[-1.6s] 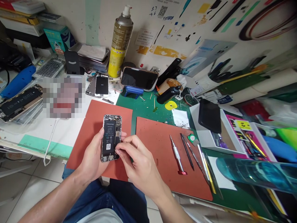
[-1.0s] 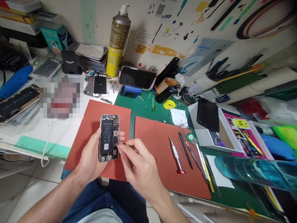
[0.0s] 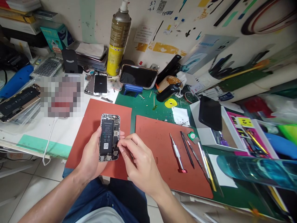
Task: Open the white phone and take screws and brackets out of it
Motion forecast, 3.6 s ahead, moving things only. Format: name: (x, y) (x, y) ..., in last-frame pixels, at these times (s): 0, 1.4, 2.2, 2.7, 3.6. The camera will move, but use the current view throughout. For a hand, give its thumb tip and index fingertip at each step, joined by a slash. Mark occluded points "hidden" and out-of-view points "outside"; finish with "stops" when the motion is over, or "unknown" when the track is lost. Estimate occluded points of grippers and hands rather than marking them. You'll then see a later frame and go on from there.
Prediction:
small black speaker module: (115, 152) (116, 153) (132, 164) (132, 160) (137, 153)
right hand: (123, 147)/(116, 150) (123, 155)/(119, 157) (136, 161)/(134, 160) (133, 158)/(131, 155) (136, 153)/(135, 148)

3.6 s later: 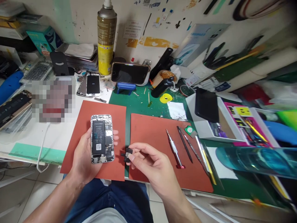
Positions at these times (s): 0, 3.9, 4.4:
small black speaker module: (128, 155) (162, 133) (162, 133)
silver screwdriver with red cap: (174, 149) (226, 155) (157, 113)
right hand: (129, 154)/(129, 149) (224, 140)/(213, 142) (150, 117)/(154, 121)

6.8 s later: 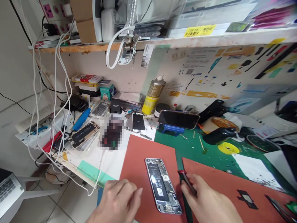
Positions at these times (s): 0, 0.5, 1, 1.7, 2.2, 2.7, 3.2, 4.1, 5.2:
silver screwdriver with red cap: (189, 185) (186, 183) (184, 196) (183, 191) (184, 194) (184, 194) (184, 194) (185, 193) (236, 204)
left hand: (136, 189)/(136, 197) (102, 160)/(106, 152) (108, 154)/(114, 143) (109, 150)/(101, 133) (113, 147)/(104, 132) (112, 156)/(114, 143) (102, 155)/(104, 142) (106, 163)/(113, 159) (165, 199)/(158, 170)
right hand: (184, 181)/(183, 181) (183, 177)/(181, 177) (184, 179)/(186, 179) (186, 176)/(187, 179) (184, 176)/(186, 179) (185, 174)/(186, 178) (184, 174)/(186, 178) (184, 174)/(186, 182) (238, 200)/(247, 203)

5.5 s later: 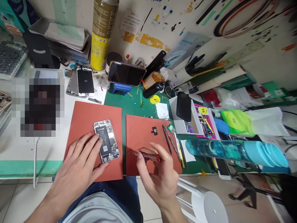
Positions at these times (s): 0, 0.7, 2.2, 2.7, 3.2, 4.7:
silver screwdriver with red cap: (146, 155) (135, 164) hidden hidden hidden (136, 158)
left hand: (105, 159)/(102, 140) (106, 160)/(103, 140) (106, 166)/(100, 145) (106, 166)/(100, 145) (103, 163)/(101, 143) (109, 160)/(113, 161)
right hand: (141, 157)/(150, 144) (131, 167)/(138, 155) unknown

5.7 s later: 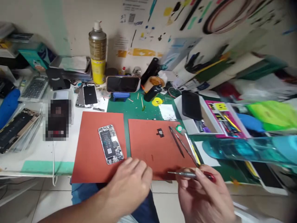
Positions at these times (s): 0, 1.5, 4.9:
silver screwdriver with red cap: (191, 175) (186, 158) hidden
black smartphone with lit screen: (58, 119) (58, 119) (69, 145)
left hand: (139, 172)/(145, 176) (152, 140)/(150, 145) (71, 159)/(53, 152)
right hand: (192, 168)/(199, 168) (192, 152)/(195, 155) unknown

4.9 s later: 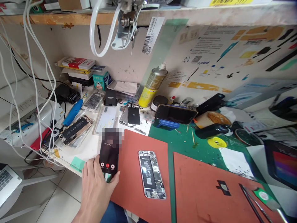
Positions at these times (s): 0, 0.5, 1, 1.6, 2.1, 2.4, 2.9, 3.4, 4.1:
opened white phone with exposed battery: (151, 174) (151, 174) (151, 174) (151, 174) (153, 165) (154, 168) stops
silver screwdriver with red cap: hidden hidden outside outside outside outside (193, 213) (187, 210) (167, 199)
left hand: (113, 168)/(101, 155) (115, 172)/(97, 152) outside (153, 203)/(155, 210) (156, 194)/(152, 191) (155, 195)/(153, 190) (154, 194)/(152, 189) (153, 193)/(151, 189) (150, 192)/(151, 187)

